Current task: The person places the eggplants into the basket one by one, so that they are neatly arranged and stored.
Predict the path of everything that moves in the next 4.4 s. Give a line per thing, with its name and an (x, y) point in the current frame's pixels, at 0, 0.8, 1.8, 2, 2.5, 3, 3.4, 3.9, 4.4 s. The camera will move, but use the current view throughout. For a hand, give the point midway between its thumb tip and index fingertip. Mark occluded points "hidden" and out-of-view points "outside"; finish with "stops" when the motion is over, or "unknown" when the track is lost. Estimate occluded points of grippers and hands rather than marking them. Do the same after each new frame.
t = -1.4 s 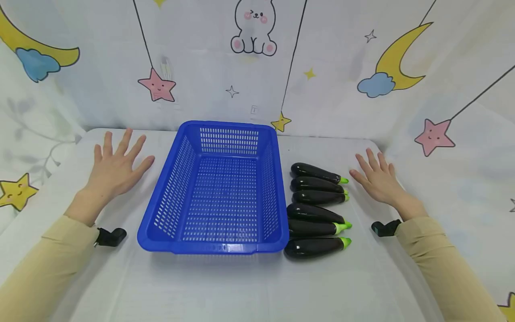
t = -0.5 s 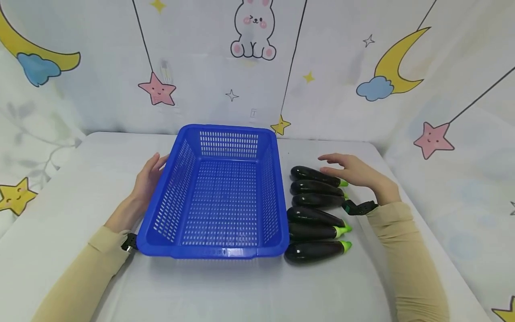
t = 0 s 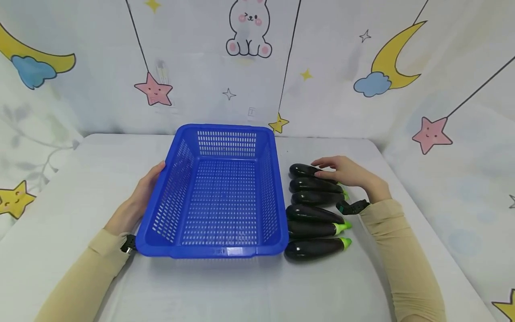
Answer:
dark purple eggplant: (315, 174) (315, 171) (315, 170) (315, 170) (316, 169) (317, 164) (318, 159) (315, 149) (296, 135)
right hand: (316, 170) (315, 170) (317, 170) (317, 169) (317, 168) (319, 164) (320, 159) (318, 148) (299, 134)

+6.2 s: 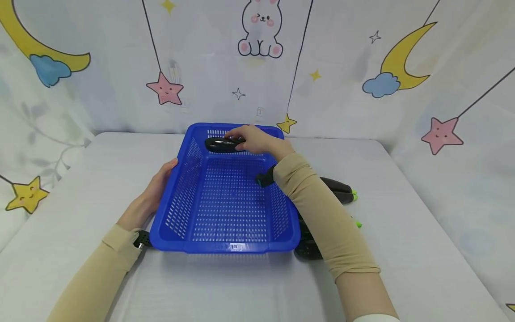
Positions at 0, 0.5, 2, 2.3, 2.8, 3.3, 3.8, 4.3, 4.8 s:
dark purple eggplant: (230, 145) (232, 154) (234, 158) stops
right hand: (231, 142) (234, 152) (236, 156) (237, 155) (236, 155) (236, 153) (233, 147) (246, 137) (274, 133)

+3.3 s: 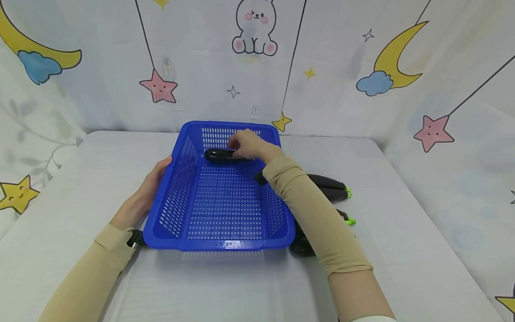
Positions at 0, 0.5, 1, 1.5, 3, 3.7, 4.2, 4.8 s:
right hand: (231, 151) (228, 145) (241, 135) (269, 131) (319, 178) stops

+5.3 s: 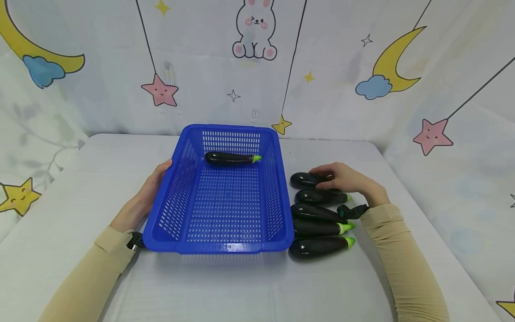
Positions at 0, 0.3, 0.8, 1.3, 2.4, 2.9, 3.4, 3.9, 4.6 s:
dark purple eggplant: (316, 181) (316, 180) (316, 174) (316, 168) (309, 150) (293, 148) (276, 147) (262, 145) (234, 141)
right hand: (315, 181) (315, 179) (315, 175) (315, 169) (308, 149) (293, 147) (275, 147) (260, 143) (232, 141)

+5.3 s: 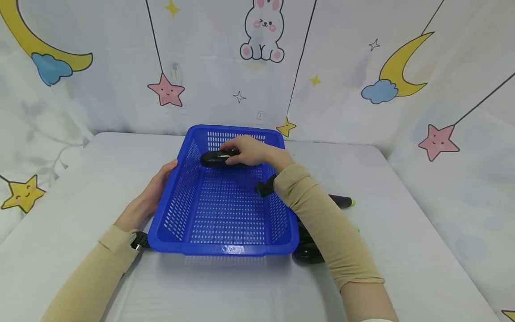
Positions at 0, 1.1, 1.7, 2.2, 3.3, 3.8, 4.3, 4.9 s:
dark purple eggplant: (227, 157) (235, 172) stops
right hand: (223, 156) (231, 171) (232, 167) (236, 162) (277, 159) (308, 175) (322, 188) (330, 195)

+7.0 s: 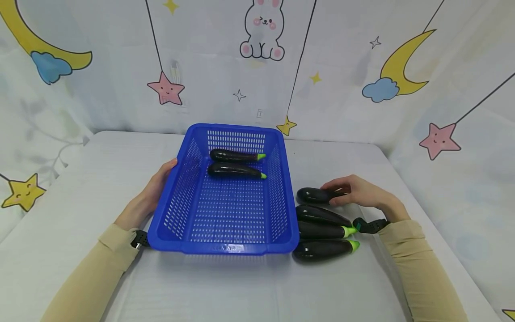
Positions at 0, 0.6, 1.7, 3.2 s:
dark purple eggplant: (323, 195) (322, 191) (321, 184) (286, 165)
right hand: (328, 197) (327, 193) (328, 185) (292, 166)

